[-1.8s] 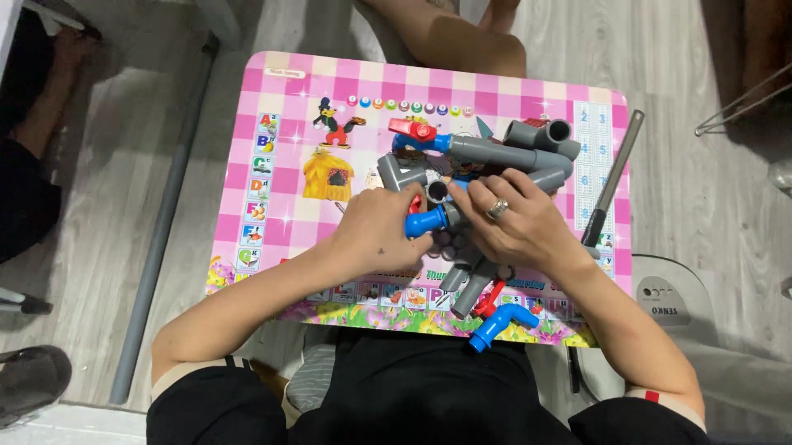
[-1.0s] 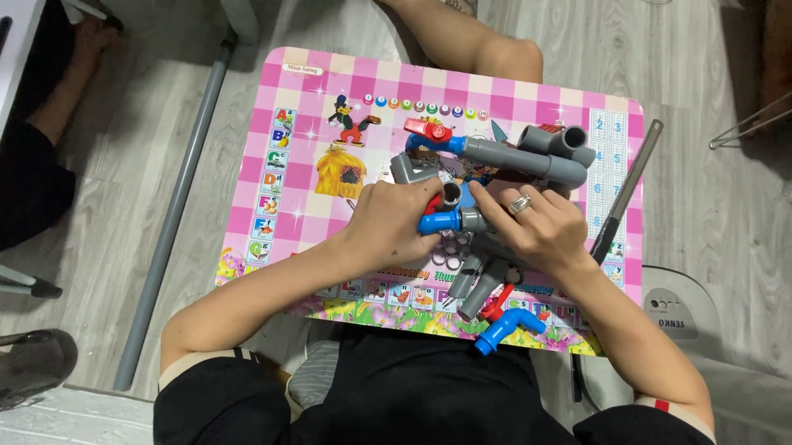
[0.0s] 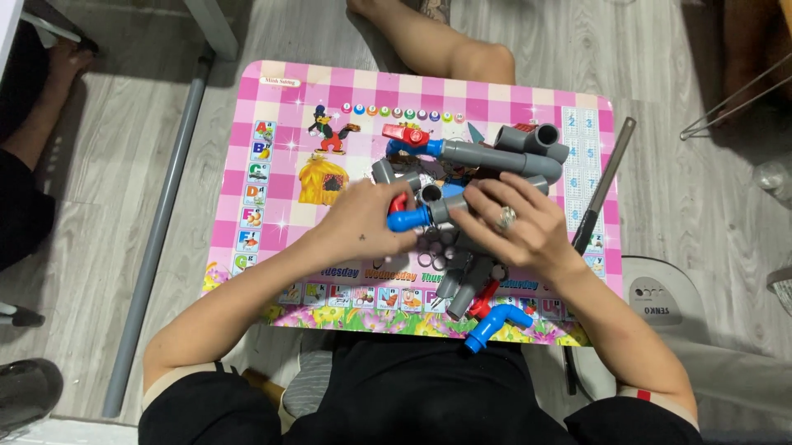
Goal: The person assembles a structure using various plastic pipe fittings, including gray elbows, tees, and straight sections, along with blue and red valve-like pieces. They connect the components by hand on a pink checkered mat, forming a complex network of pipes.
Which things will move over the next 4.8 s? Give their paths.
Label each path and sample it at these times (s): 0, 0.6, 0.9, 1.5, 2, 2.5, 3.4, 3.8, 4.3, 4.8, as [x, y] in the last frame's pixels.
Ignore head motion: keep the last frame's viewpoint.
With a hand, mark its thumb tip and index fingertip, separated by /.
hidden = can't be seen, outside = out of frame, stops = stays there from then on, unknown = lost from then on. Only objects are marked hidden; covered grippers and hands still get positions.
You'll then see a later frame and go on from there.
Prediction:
blue tap with red handle: [403, 218] [399, 190] [401, 190] [407, 189] [397, 183] [401, 181] [360, 184] [340, 186] stops
gray threaded pipe coupling: [449, 209] [456, 201] [456, 197] [458, 202] [455, 192] [478, 178] [442, 202] [439, 215] [452, 206] [401, 210]
short gray straight pipe: [507, 194] [504, 200] [504, 196] [506, 197] [502, 193] [521, 186] [487, 207] [482, 217] [492, 210] [485, 203]
left hand: [415, 237]/[410, 214] [431, 198]/[436, 200] [421, 191]/[441, 182] [427, 191]/[439, 185] [432, 185]/[437, 172] [425, 179]/[412, 156] [368, 165]/[341, 155] [410, 176]/[414, 173] [440, 210]/[446, 190] [398, 223]/[390, 198]
right hand: [468, 207]/[454, 205] [463, 208]/[457, 173] [467, 201]/[462, 181] [460, 206]/[465, 177] [460, 204]/[461, 167] [490, 181]/[489, 164] [457, 212]/[459, 184] [454, 218]/[457, 192] [458, 213]/[465, 182] [462, 206]/[478, 178]

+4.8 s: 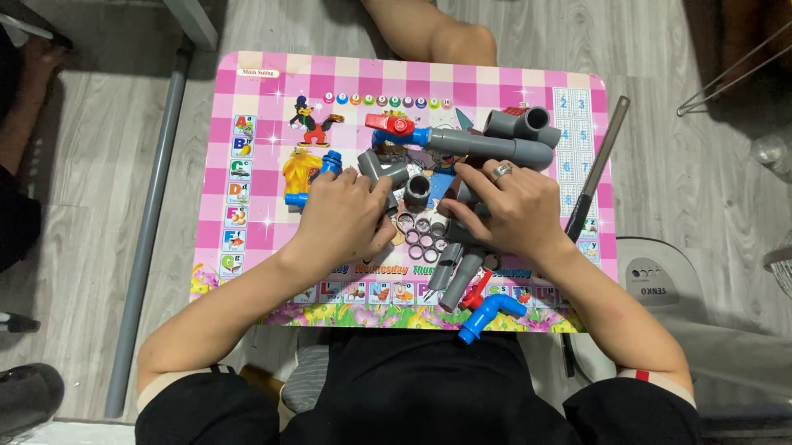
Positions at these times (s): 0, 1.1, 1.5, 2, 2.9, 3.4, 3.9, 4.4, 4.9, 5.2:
blue tap with red handle: [396, 131] [396, 131] [397, 133] [390, 136] [381, 184] [394, 204] [404, 191] [389, 194] [375, 188] [380, 191]
short gray straight pipe: [470, 194] [426, 210] [429, 221] [423, 213] hidden hidden hidden hidden [416, 215] [416, 215]
gray threaded pipe coupling: [449, 141] [449, 141] [450, 143] [443, 147] [442, 196] [436, 199] [444, 191] [449, 199] [445, 190] [446, 184]
short gray pipe with notched end: [491, 147] [491, 147] [487, 149] [483, 154] [489, 191] [498, 192] [499, 193] [497, 193] [491, 184] [492, 177]
gray pipe elbow: [535, 153] [535, 153] hidden hidden [539, 176] [572, 178] [562, 193] [549, 190] [557, 163] [555, 159]
left hand: [383, 219]/[374, 194] [425, 218]/[416, 195] [412, 230]/[400, 206] [422, 217]/[398, 201] [410, 193]/[422, 184] [419, 211]/[421, 171] [416, 195]/[429, 185] [416, 207]/[429, 196] [412, 196]/[423, 185] [411, 197]/[423, 184]
right hand: [447, 198]/[461, 169] [455, 227]/[434, 209] [494, 160]/[478, 137] [489, 155]/[472, 135] [443, 203]/[438, 170] [449, 200]/[448, 181] [445, 198]/[452, 166] [447, 211]/[456, 173] [468, 184]/[461, 161] [472, 181]/[460, 155]

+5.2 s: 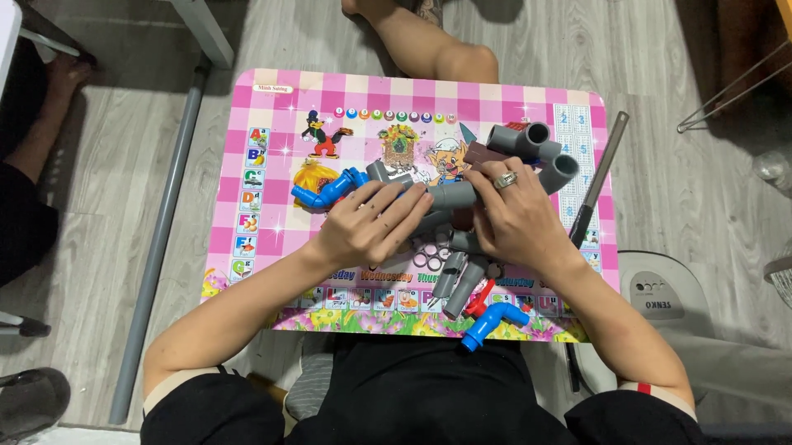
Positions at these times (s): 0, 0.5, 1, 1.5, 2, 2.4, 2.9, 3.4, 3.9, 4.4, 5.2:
blue tap with red handle: [386, 201] [386, 201] [397, 203] [396, 198] [390, 193] [386, 193] [393, 184] [390, 194] [353, 141] [338, 122] [343, 146]
gray threaded pipe coupling: [450, 197] [451, 192] [456, 200] [453, 193] [447, 192] [440, 192] [451, 188] [448, 190] [464, 165] [458, 170] [463, 163]
gray pipe elbow: [557, 174] [542, 181] [567, 172] [568, 191] [546, 170] [562, 166] [566, 198] [553, 186] hidden hidden hidden
left hand: [416, 208]/[429, 196] [413, 206]/[428, 194] [422, 204]/[433, 194] [418, 200]/[420, 189] [416, 203]/[420, 188] [404, 199]/[405, 180] [418, 191]/[417, 173] [404, 191]/[404, 190] [383, 156]/[357, 118] [350, 124]/[343, 101] [343, 135]/[344, 133]
right hand: [476, 194]/[465, 169] [476, 193]/[463, 167] [492, 178]/[482, 178] [483, 182]/[483, 168] [485, 183]/[475, 171] [483, 192]/[466, 158] [501, 174]/[484, 158] [481, 189]/[469, 159] [517, 176]/[510, 168] [498, 190]/[496, 166] [498, 186]/[497, 166]

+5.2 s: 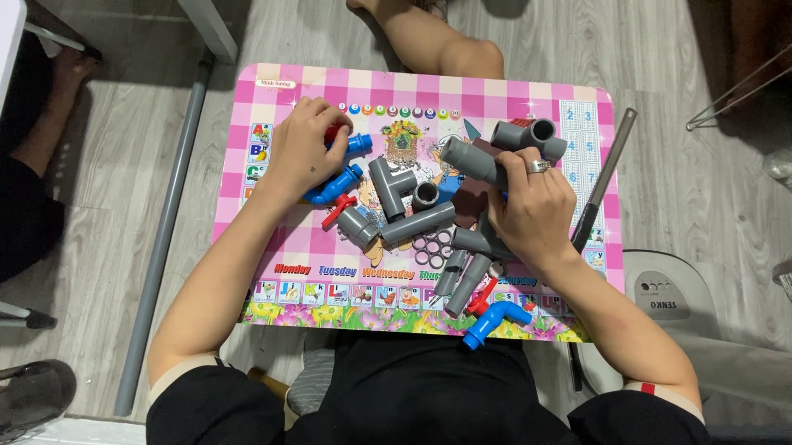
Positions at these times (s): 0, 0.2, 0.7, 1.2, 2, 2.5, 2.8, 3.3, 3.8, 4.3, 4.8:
gray threaded pipe coupling: [464, 156] [463, 156] [462, 160] [459, 162] [458, 161] [459, 161] [460, 160] [456, 160] [456, 162] [454, 165] [447, 171]
short gray pipe with notched end: [499, 174] [499, 174] [497, 177] [495, 180] [494, 180] [495, 181] [495, 179] [493, 179] [493, 181] [490, 182] [483, 184]
left hand: [344, 129]/[346, 127] [343, 128]/[349, 127] [340, 131]/[350, 133] [339, 120]/[346, 118] [336, 127]/[350, 124] [337, 128]/[350, 125] [338, 128]/[348, 125] [330, 125]/[338, 125] [353, 119]/[352, 124] [367, 132]/[379, 125] [375, 141]/[387, 135]
right hand: [500, 179]/[499, 159] [498, 180]/[498, 159] [497, 182]/[496, 161] [492, 182]/[494, 163] [491, 185]/[491, 163] [489, 187]/[493, 165] [491, 188]/[495, 164] [490, 189]/[491, 163] [491, 191]/[491, 164] [486, 191]/[488, 164] [480, 187]/[479, 166]

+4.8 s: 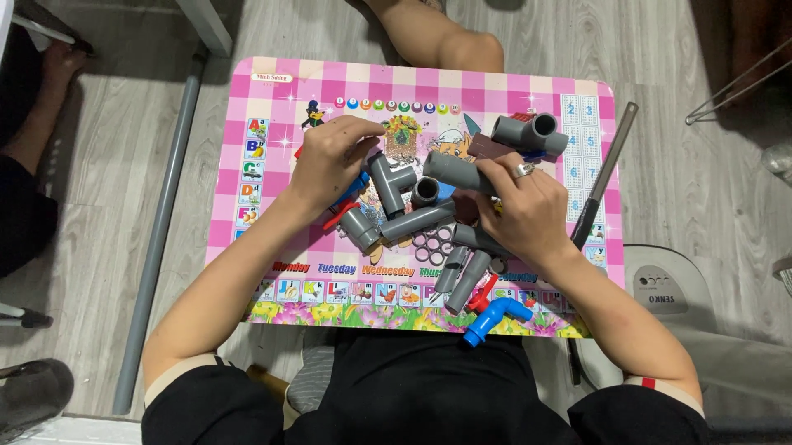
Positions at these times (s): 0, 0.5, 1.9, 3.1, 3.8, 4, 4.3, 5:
gray threaded pipe coupling: [447, 168] [432, 166] [401, 230] [396, 231] [394, 187] [388, 182] [373, 177] [381, 174]
short gray pipe with notched end: [484, 182] [470, 181] [433, 240] [442, 234] [447, 199] [446, 196] [440, 196] [447, 184]
gray pipe elbow: hidden hidden [496, 252] [498, 238] [501, 214] [503, 212] [501, 219] [504, 210]
left hand: [375, 137]/[386, 131] [397, 157]/[426, 141] [419, 231]/[407, 217] [429, 242]/[420, 222] [418, 199]/[418, 177] [413, 195]/[413, 170] [408, 198]/[407, 155] [412, 189]/[417, 154]
right hand: [480, 184]/[480, 164] [473, 183]/[466, 156] [455, 238]/[439, 232] [471, 233]/[461, 219] [467, 216]/[469, 192] [465, 211]/[468, 190] [464, 210]/[466, 194] [468, 197]/[475, 177]

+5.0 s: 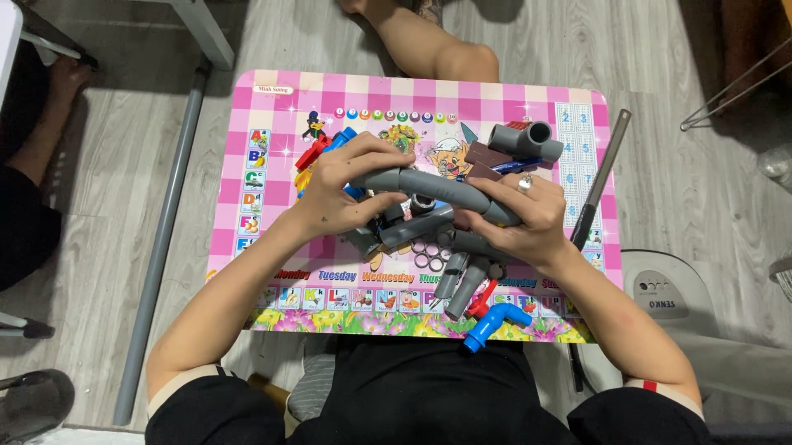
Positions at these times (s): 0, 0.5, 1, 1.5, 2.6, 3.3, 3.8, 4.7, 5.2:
gray threaded pipe coupling: [377, 180] [380, 194] [369, 184] [371, 182] [378, 190] [378, 196] [386, 207] [403, 226] [398, 200]
short gray pipe with notched end: [443, 189] [439, 198] [435, 187] [436, 182] [432, 196] [436, 200] [442, 206] [452, 230] [448, 223]
gray pipe elbow: [500, 213] [494, 212] [501, 208] [501, 208] [498, 208] [500, 209] [506, 211] [486, 235] [494, 237]
left hand: [408, 195]/[412, 161] [412, 205]/[415, 183] [407, 189]/[408, 171] [396, 180]/[397, 182] [415, 202]/[412, 176] [411, 199]/[412, 182] [416, 211]/[421, 197] [437, 232]/[446, 218] [433, 209]/[452, 197]
right hand: [464, 201]/[471, 182] [459, 205]/[466, 186] [465, 199]/[476, 187] [469, 201]/[469, 180] [471, 198]/[463, 191] [479, 195]/[475, 207] [471, 212]/[474, 182] [475, 216]/[456, 217] [459, 243]/[461, 216]

